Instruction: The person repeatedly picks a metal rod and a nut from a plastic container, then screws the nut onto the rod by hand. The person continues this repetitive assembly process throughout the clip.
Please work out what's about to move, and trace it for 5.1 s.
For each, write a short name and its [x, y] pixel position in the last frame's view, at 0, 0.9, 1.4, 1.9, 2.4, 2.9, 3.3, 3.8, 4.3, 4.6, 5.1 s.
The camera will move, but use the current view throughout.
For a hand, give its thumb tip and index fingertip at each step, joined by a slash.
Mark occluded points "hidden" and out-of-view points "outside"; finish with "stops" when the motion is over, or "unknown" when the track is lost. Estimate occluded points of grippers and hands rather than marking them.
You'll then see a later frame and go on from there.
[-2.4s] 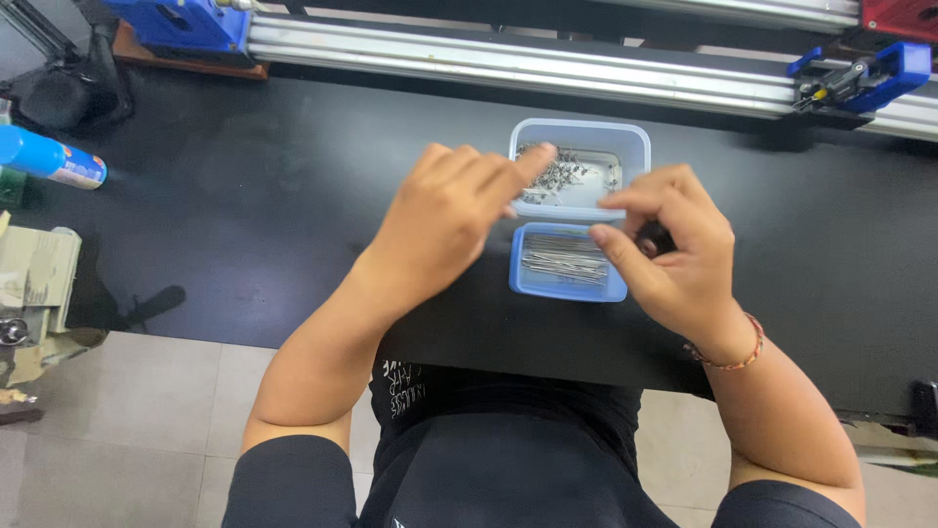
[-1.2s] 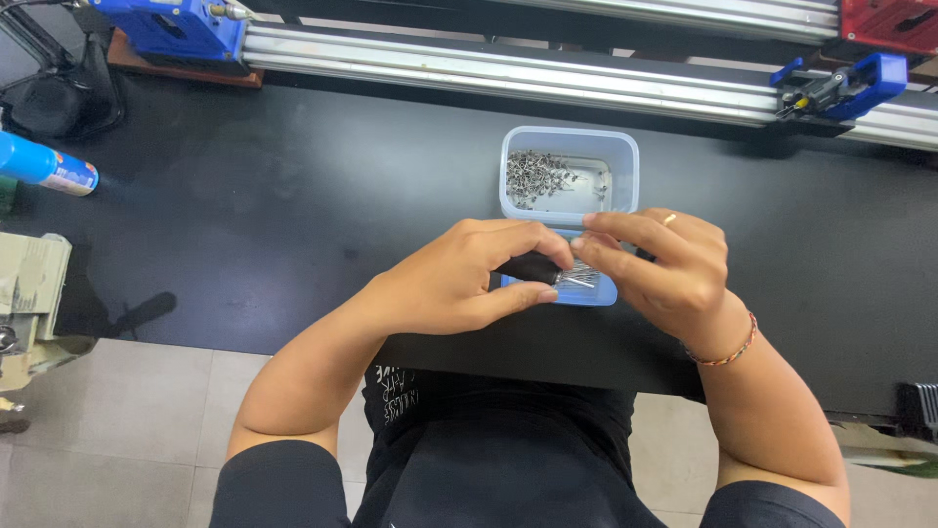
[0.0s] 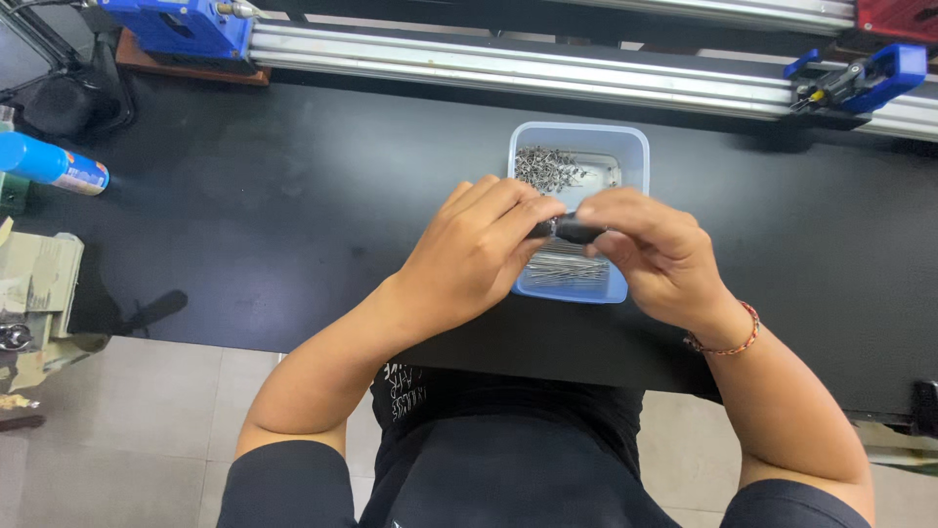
black handle tool with metal pin: [539, 229] [550, 231] [545, 229] [546, 229] [550, 233] [497, 163] [518, 202] [536, 269] [541, 255] [543, 257] [544, 222]
black oval twisting tool: [579, 227] [588, 233] [588, 230] [592, 231] [595, 237] [637, 245] hidden hidden hidden hidden [603, 223]
thin metal rod: hidden hidden hidden hidden hidden hidden hidden [576, 259] [576, 244] [578, 238] [557, 193]
left hand: [544, 236]/[563, 208] [549, 217]/[574, 173] [532, 214]/[565, 165] [533, 219]/[568, 168] [549, 223]/[572, 172] [489, 171]/[515, 122] [536, 226]/[557, 165] [566, 299]/[573, 262] [567, 276]/[573, 251] [566, 278]/[581, 254] [543, 227]/[561, 199]
right hand: [596, 237]/[580, 218] [604, 221]/[599, 267] [599, 236]/[590, 246] [597, 243]/[596, 216] [577, 259]/[595, 221] [588, 241]/[594, 238] [576, 258]/[586, 268] [586, 263]/[576, 272] [600, 236]/[583, 254] [595, 229]/[584, 242] [611, 234]/[611, 180]

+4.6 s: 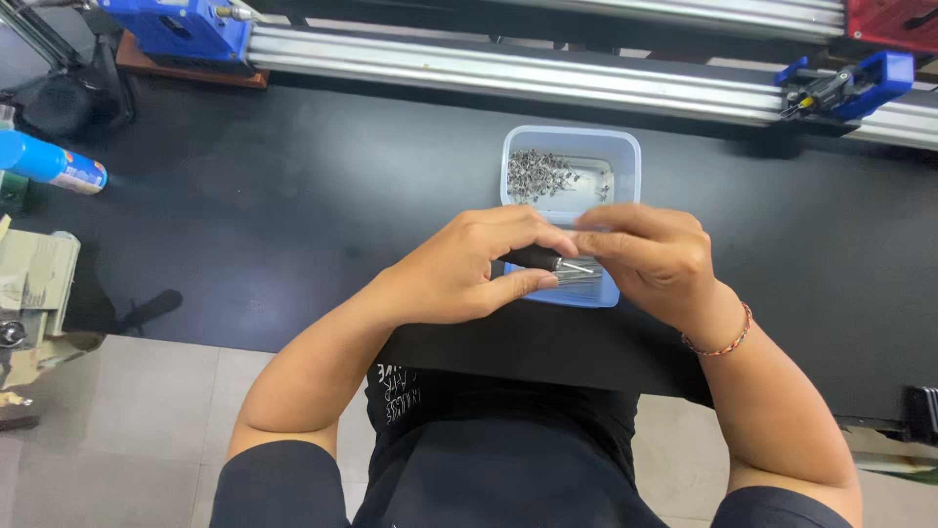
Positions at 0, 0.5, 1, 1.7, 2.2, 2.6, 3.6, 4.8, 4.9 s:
black handle tool with metal pin: [533, 258] [535, 225] [537, 228] [549, 219] [530, 214] [530, 217] [523, 221] [552, 231] [549, 229]
thin metal rod: [569, 241] [548, 196] [550, 221] [570, 220] [569, 247] [565, 237] [560, 241] [565, 228] [571, 226]
left hand: [555, 279]/[571, 256] [535, 230]/[553, 202] [540, 232]/[555, 208] [564, 229]/[562, 199] [555, 215]/[582, 199] [534, 217]/[573, 208] [518, 224]/[572, 216] [534, 216]/[573, 196] [535, 214]/[571, 194]
right hand: [586, 232]/[574, 245] [602, 236]/[602, 184] [579, 240]/[580, 218] [605, 221]/[574, 215] [587, 251]/[605, 201] [627, 208]/[584, 210] [616, 209]/[583, 266] [587, 239]/[577, 226] [590, 234]/[579, 224]

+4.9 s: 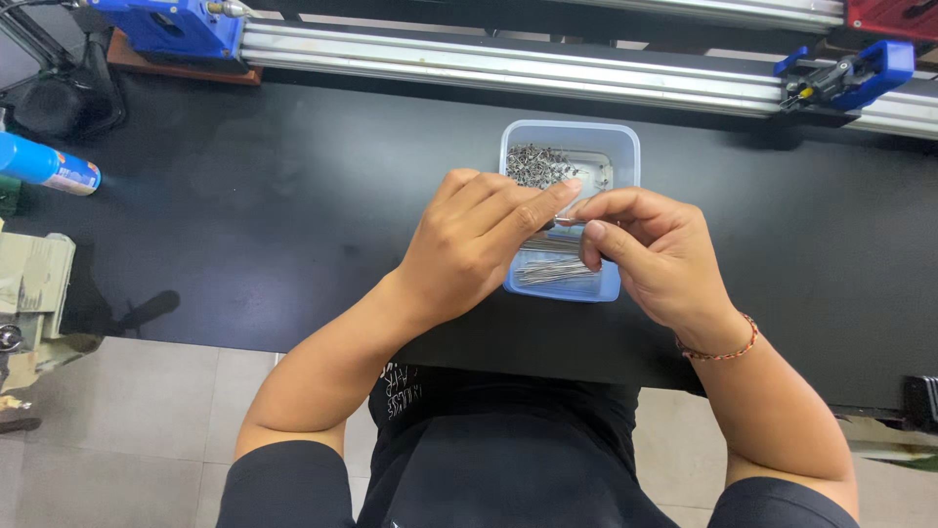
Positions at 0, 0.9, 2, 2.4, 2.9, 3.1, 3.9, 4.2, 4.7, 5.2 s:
black handle tool with metal pin: [548, 224] [516, 203] [538, 260] [556, 199] [557, 210] [558, 217] [559, 223] [542, 213] stops
black oval twisting tool: hidden hidden hidden [658, 223] [617, 213] [595, 218] [605, 225] stops
thin metal rod: hidden hidden [574, 251] [583, 143] [571, 170] [570, 209] [578, 222] [577, 237] [574, 250] [579, 248]
left hand: [534, 209]/[570, 189] [528, 223]/[545, 171] [561, 283]/[575, 260] [565, 217]/[585, 184] [553, 212]/[569, 197] [550, 217]/[571, 201] [561, 231]/[566, 202] [542, 208]/[591, 205] [525, 211]/[590, 204] [538, 215]/[594, 210]
right hand: [589, 229]/[578, 219] [574, 254]/[578, 256] [592, 244]/[580, 256] [643, 236]/[639, 206] [631, 221]/[626, 208] [600, 237]/[602, 215] [622, 223]/[596, 223] [624, 185]/[656, 282] [620, 182]/[620, 284] [626, 190]/[616, 290]

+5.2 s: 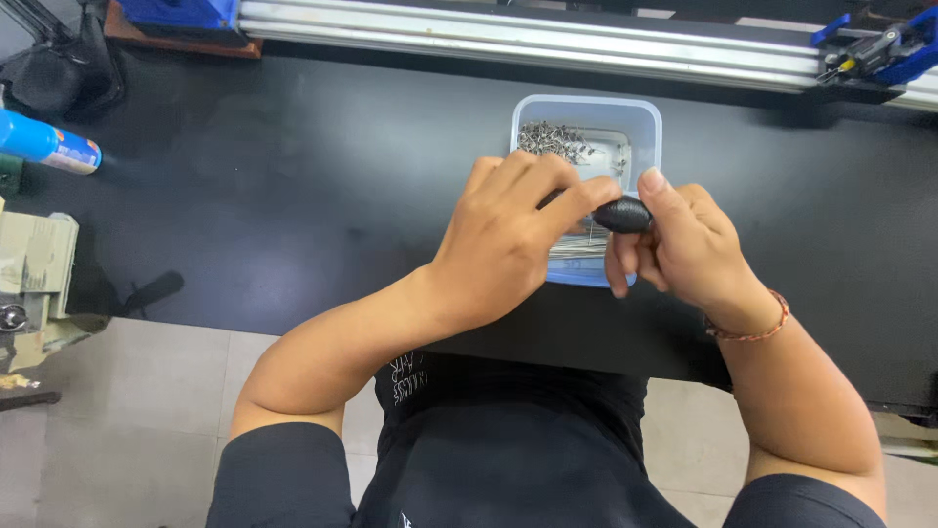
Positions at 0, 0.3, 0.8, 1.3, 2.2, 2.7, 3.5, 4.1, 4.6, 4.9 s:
black handle tool with metal pin: [553, 199] [575, 208] [577, 212] [539, 210] [558, 209] [531, 162] [546, 254] [556, 243] [550, 201] [548, 200]
black oval twisting tool: [623, 214] [624, 209] [622, 216] [671, 206] hidden hidden hidden hidden [620, 214] [616, 204]
thin metal rod: [591, 232] [591, 209] [591, 215] [578, 212] [591, 215] hidden hidden hidden hidden hidden
thin metal rod: hidden hidden hidden hidden hidden hidden [588, 246] [594, 223] [569, 161] [563, 159]
left hand: [548, 197]/[608, 191] [585, 198]/[608, 142] [573, 200]/[605, 155] [562, 236]/[581, 129] [569, 226]/[597, 161] [526, 182]/[544, 153] [565, 289]/[577, 253] [572, 266]/[594, 245] [547, 211]/[569, 178] [549, 208]/[569, 178]
right hand: [644, 170]/[629, 277] [614, 223]/[627, 192] [598, 239]/[625, 196] [645, 219]/[684, 193] [610, 214]/[604, 209] [580, 245]/[594, 257] [601, 237]/[597, 247] [611, 232]/[594, 232] [624, 232]/[616, 190] [626, 214]/[625, 196]

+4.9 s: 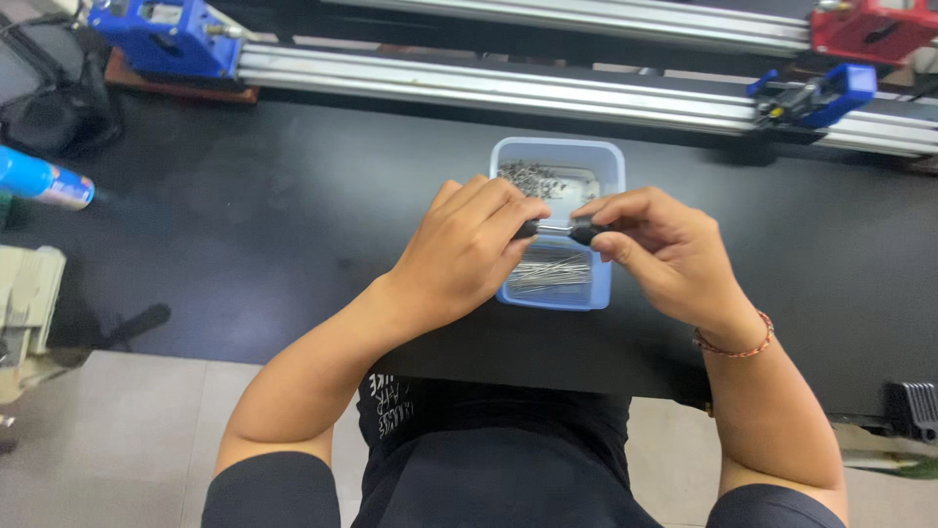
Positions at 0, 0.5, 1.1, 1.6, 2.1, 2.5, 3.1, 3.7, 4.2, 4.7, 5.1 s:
black handle tool with metal pin: [528, 229] [528, 233] [515, 227] [519, 231] [518, 231] [539, 243] [525, 229] [501, 196] [518, 259] [527, 259] [528, 255]
black oval twisting tool: [588, 232] [567, 232] [577, 237] [581, 245] [583, 244] [581, 245] [580, 236] hidden hidden hidden hidden
thin metal rod: [539, 192] [543, 228] [548, 273] [552, 266] [554, 259] [553, 250] [551, 233] hidden hidden hidden hidden
left hand: [529, 236]/[545, 209] [531, 240]/[546, 215] [539, 237]/[563, 212] [536, 240]/[565, 224] [530, 237]/[563, 226] [540, 237]/[568, 196] [530, 248]/[557, 164] [513, 218]/[526, 161] [539, 272]/[548, 253] [554, 286]/[562, 261] [553, 278]/[567, 258]
right hand: [597, 240]/[596, 225] [581, 243]/[573, 213] [592, 206]/[576, 297] [593, 207]/[589, 297] [599, 207]/[589, 299] [601, 214]/[589, 310] [566, 258]/[583, 223] [566, 267]/[567, 271] [579, 259]/[564, 265] [579, 244]/[569, 268] [584, 232]/[573, 234]

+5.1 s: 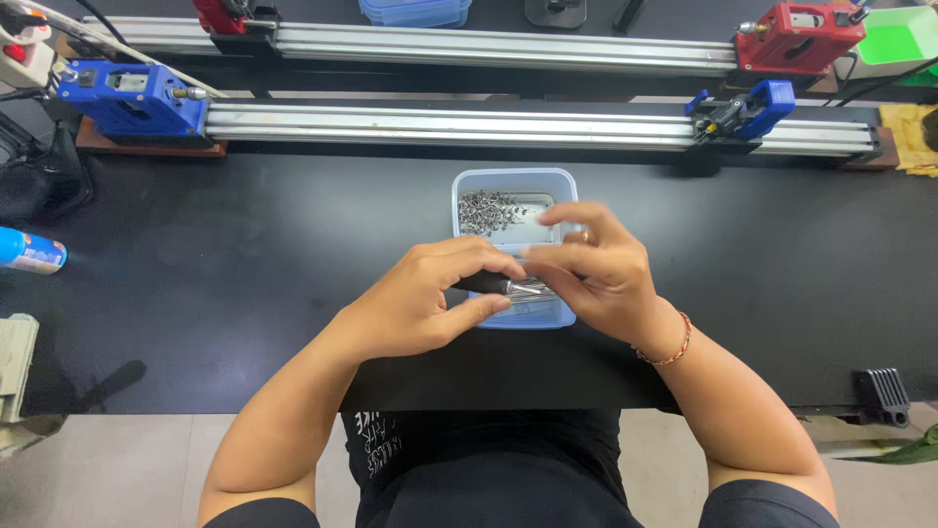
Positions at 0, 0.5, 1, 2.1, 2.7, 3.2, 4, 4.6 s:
black handle tool with metal pin: [484, 282] [477, 252] [474, 252] [465, 250] [468, 253] [470, 252] [494, 268] [479, 261]
black oval twisting tool: hidden [540, 257] [533, 247] [524, 253] [527, 257] [529, 259] [535, 268] [542, 289]
thin metal rod: [520, 264] [484, 207] [483, 215] [503, 288] [502, 267] [504, 270] [507, 267] [505, 259]
left hand: [508, 301]/[521, 281] [486, 259]/[494, 232] [481, 255]/[488, 233] [493, 256]/[510, 231] [470, 252]/[504, 245] [469, 256]/[507, 244] [482, 250]/[507, 214] [502, 280]/[499, 214]
right hand: [538, 254]/[526, 257] [550, 269]/[547, 232] [533, 255]/[539, 233] [541, 222]/[529, 304] [548, 242]/[532, 238] [551, 236]/[520, 251] [526, 287]/[538, 251] [529, 271]/[508, 257]

